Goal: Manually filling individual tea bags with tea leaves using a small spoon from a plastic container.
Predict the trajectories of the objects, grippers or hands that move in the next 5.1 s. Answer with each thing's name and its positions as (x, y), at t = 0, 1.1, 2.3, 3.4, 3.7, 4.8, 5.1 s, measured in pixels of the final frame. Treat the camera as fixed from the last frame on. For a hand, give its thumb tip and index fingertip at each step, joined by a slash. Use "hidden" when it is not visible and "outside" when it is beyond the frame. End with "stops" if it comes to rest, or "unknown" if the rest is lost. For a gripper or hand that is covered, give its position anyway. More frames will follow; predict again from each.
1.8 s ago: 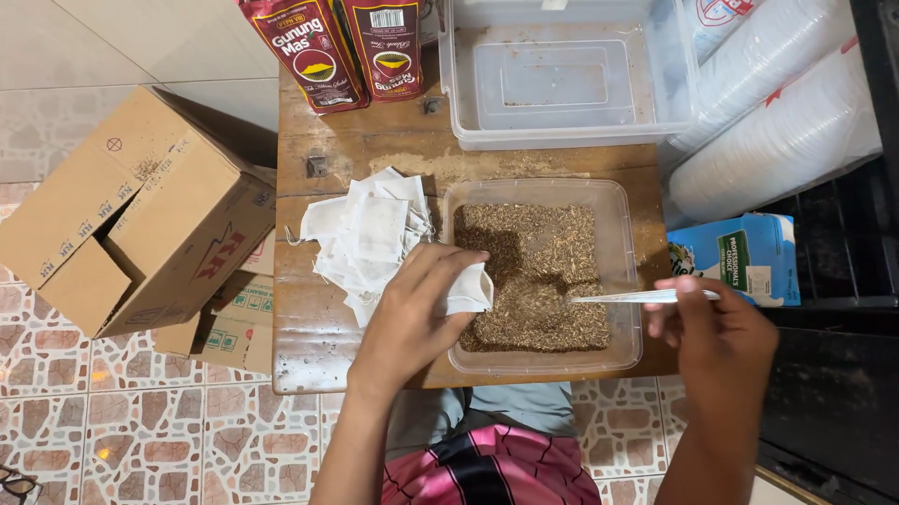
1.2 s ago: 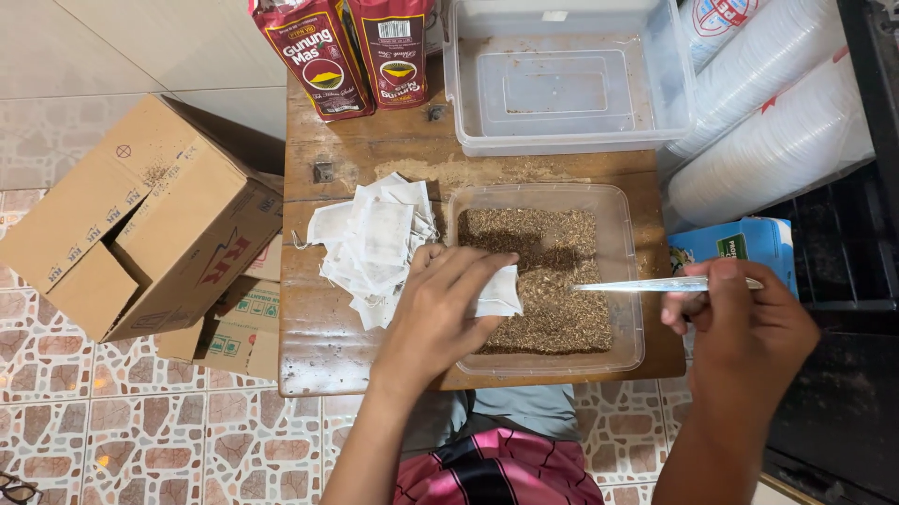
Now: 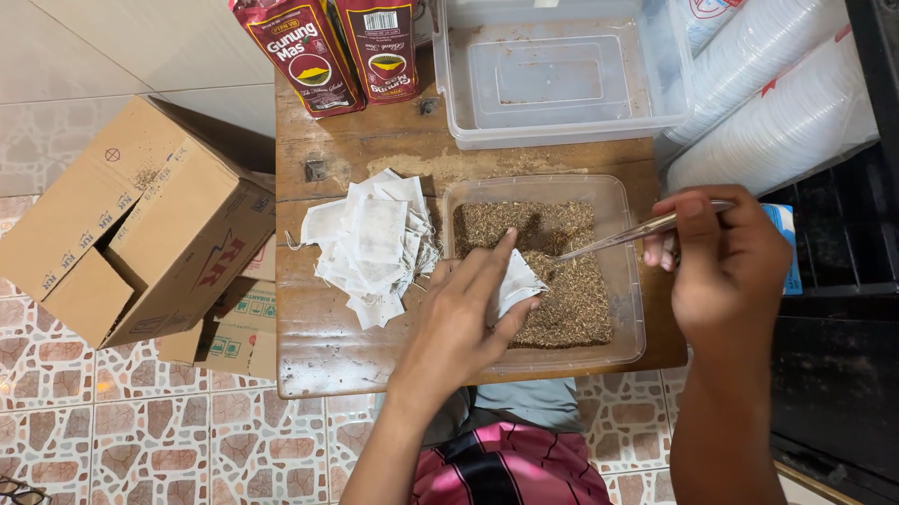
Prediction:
long metal spoon: (621, 238) (617, 251) (595, 321) (629, 310) (602, 329) (585, 357) (578, 352)
white drawstring tea bag: (515, 285) (523, 290) (516, 304) (506, 302) (512, 305) (502, 313) (506, 318)
left hand: (533, 304)/(513, 233) (531, 307)/(515, 237) (514, 315)/(514, 276) (524, 307)/(511, 275) (522, 306)/(516, 277) (521, 297)/(504, 291) (491, 315)/(502, 296)
right hand: (688, 194)/(665, 211) (686, 206)/(656, 227) (669, 333)/(643, 327) (775, 348)/(731, 331) (699, 361)/(673, 348) (697, 436)/(665, 392) (673, 417)/(646, 384)

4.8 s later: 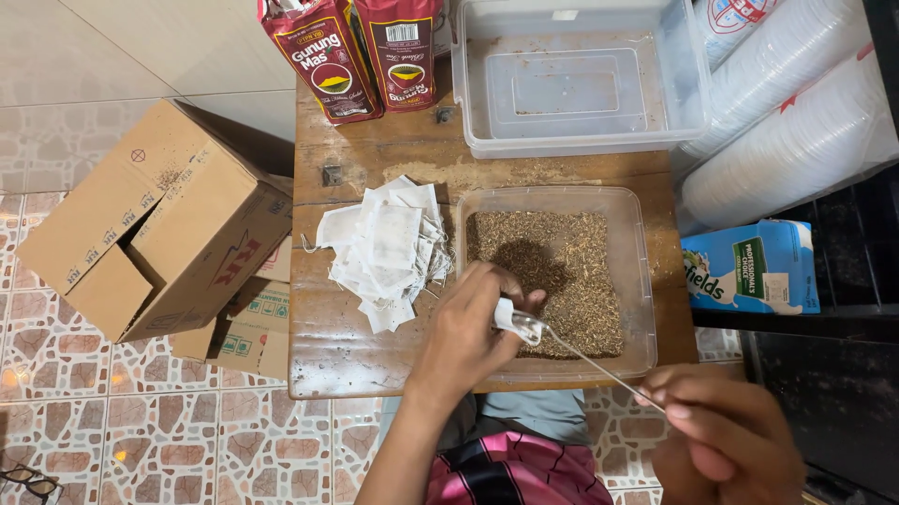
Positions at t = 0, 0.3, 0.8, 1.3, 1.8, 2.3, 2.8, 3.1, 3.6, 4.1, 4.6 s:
long metal spoon: (597, 368) (590, 362) (607, 296) (598, 307) (577, 256) (637, 320) (660, 324) (658, 313) (598, 315) (675, 310) (656, 309)
white drawstring tea bag: (514, 321) (517, 326) (492, 315) (475, 302) (478, 304) (474, 303) (473, 303) (475, 303) (491, 307) (506, 308) (520, 313)
left hand: (533, 305)/(516, 299) (502, 322)/(514, 304) (515, 298)/(492, 296) (469, 316)/(473, 282) (466, 320)/(475, 278) (461, 323)/(468, 282) (466, 314)/(471, 278) (465, 321)/(470, 279) (471, 319)/(490, 265) (489, 323)/(507, 275) (512, 333)/(534, 277)
right hand: (710, 452)/(678, 407) (686, 432)/(658, 398) (652, 297)/(639, 293) (663, 306)/(639, 315) (618, 266)/(605, 253) (684, 345)/(668, 342) (739, 339)/(718, 341) (721, 341)/(706, 333) (646, 309)/(627, 309) (765, 292)/(727, 303) (746, 288)/(715, 302)

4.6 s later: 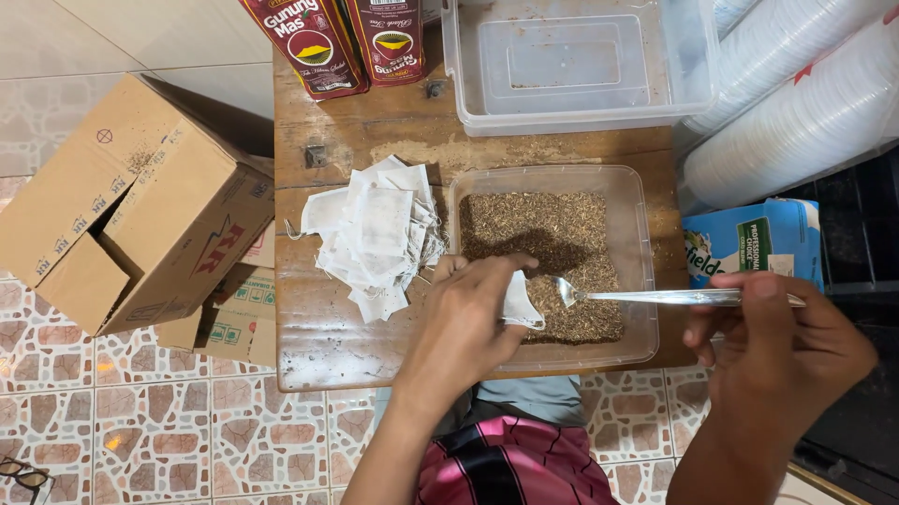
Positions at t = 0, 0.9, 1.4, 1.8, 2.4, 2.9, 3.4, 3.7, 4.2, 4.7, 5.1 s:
long metal spoon: (660, 296) (657, 338) (630, 320) (650, 310) (664, 315) (661, 301) (656, 299) (649, 296) (628, 274) (632, 290) (682, 271)
white drawstring tea bag: (518, 302) (527, 310) (535, 313) (543, 317) (550, 315) (553, 321) (549, 323) (536, 314) (476, 293) (490, 298) (507, 299)
left hand: (510, 322)/(533, 264) (532, 315)/(540, 285) (577, 352)/(560, 272) (529, 306)/(541, 290) (530, 301)/(545, 282) (539, 303)/(550, 285) (539, 305)/(549, 291) (568, 360)/(544, 248) (484, 317)/(476, 245) (495, 319)/(497, 251) (511, 326)/(516, 248)
right hand: (757, 274)/(722, 288) (780, 345)/(724, 346) (702, 310)/(673, 312) (727, 301)/(689, 299) (753, 310)/(706, 309) (751, 279)/(709, 283) (741, 266)/(701, 283) (738, 272)/(692, 280) (689, 262)/(663, 273) (698, 256)/(674, 271) (785, 230)/(736, 262)

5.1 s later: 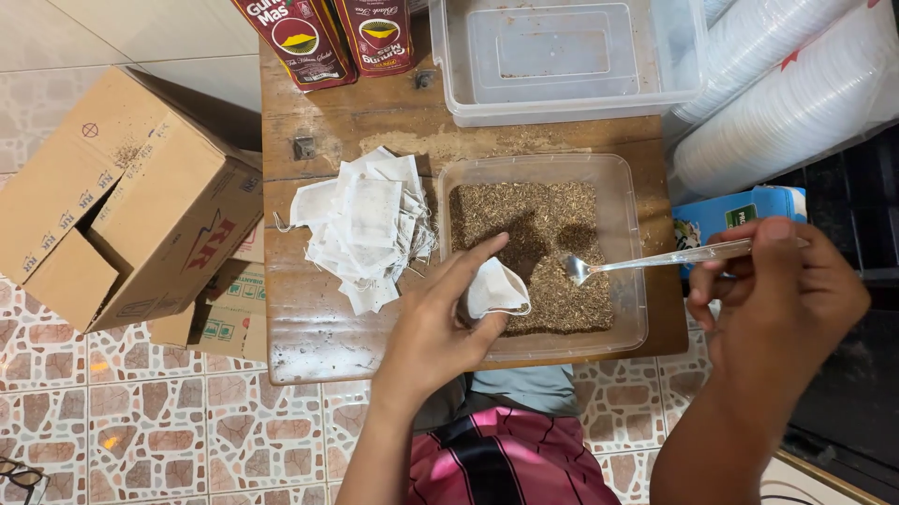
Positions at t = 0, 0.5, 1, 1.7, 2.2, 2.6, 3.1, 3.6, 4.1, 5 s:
long metal spoon: (667, 258) (652, 263) (632, 311) (640, 295) (644, 249) (605, 287) (632, 273) (676, 262) (646, 264) (639, 285)
white drawstring tea bag: (494, 289) (514, 289) (517, 288) (523, 292) (484, 279) (487, 280) (486, 278) (492, 278) (502, 281) (508, 279)
left hand: (499, 316)/(503, 238) (525, 314)/(525, 240) (523, 308)/(528, 242) (527, 311)/(535, 252) (495, 298)/(491, 240) (487, 299)/(491, 238) (490, 299)/(490, 236) (499, 295)/(495, 235) (509, 304)/(511, 236) (511, 303)/(513, 234)
right hand: (768, 216)/(720, 249) (744, 225)/(700, 248) (725, 321)/(683, 304) (741, 294)/(698, 288) (713, 235)/(688, 242) (648, 267)/(627, 279) (701, 245)/(671, 263) (775, 241)/(725, 263) (750, 234)/(696, 259) (743, 292)/(701, 287)

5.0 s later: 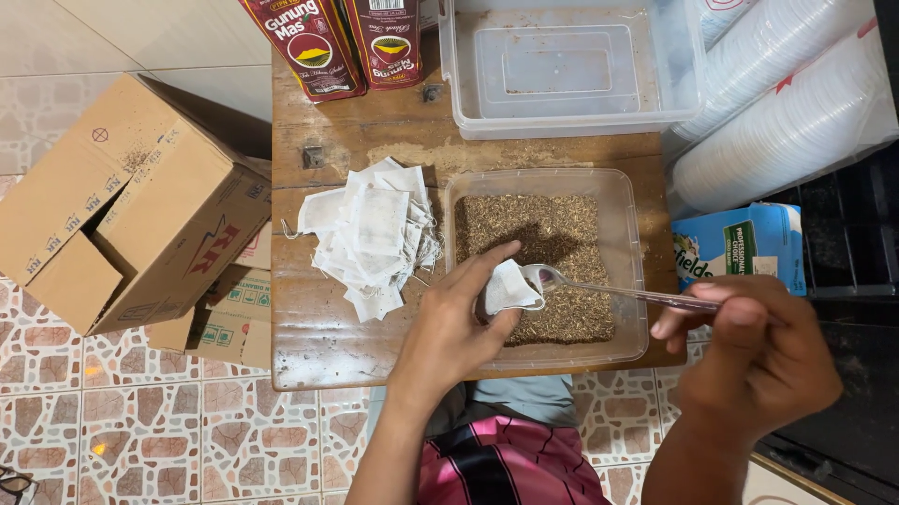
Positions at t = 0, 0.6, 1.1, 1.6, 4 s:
long metal spoon: (639, 295) (631, 283) (629, 296) (654, 269) (586, 294)
right hand: (740, 303)/(700, 297) (691, 263)/(667, 275) (695, 264)/(669, 280) (761, 238)/(707, 264) outside/(753, 500)

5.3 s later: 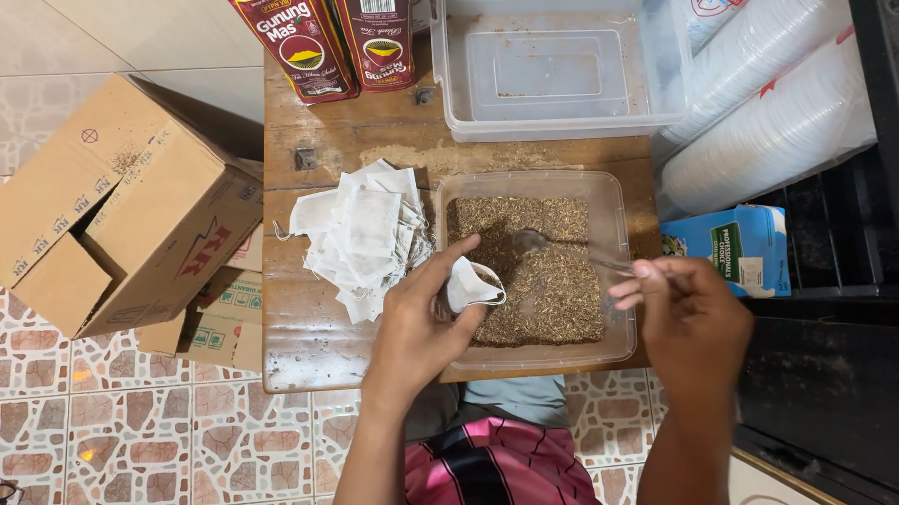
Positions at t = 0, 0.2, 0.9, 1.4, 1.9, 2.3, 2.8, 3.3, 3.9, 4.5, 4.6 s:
long metal spoon: (597, 260) (566, 275) (664, 271) (639, 281) (654, 295) (671, 289) (651, 310) (664, 292) (645, 292) stops
white drawstring tea bag: (473, 285) (473, 286) (492, 288) (505, 292) (518, 295) (520, 292) (523, 297) (519, 296) (518, 297) (515, 290) (514, 289)
left hand: (479, 307)/(474, 240) (478, 305)/(477, 241) (498, 306)/(496, 238) (521, 315)/(517, 245) (499, 290)/(521, 259) (499, 291)/(526, 265) (505, 294)/(527, 271) (499, 291)/(525, 272) (500, 289)/(523, 274) (495, 282)/(516, 265) (495, 283)/(516, 264)
right hand: (640, 270)/(640, 275) (615, 274)/(616, 273) (770, 246)/(782, 254) (740, 251)/(760, 256) (811, 304)/(811, 307) (880, 312)/(810, 321) (765, 313)/(739, 322) (839, 287)/(829, 299) (748, 250)/(764, 300) (759, 263)/(795, 302) (753, 250)/(737, 293)

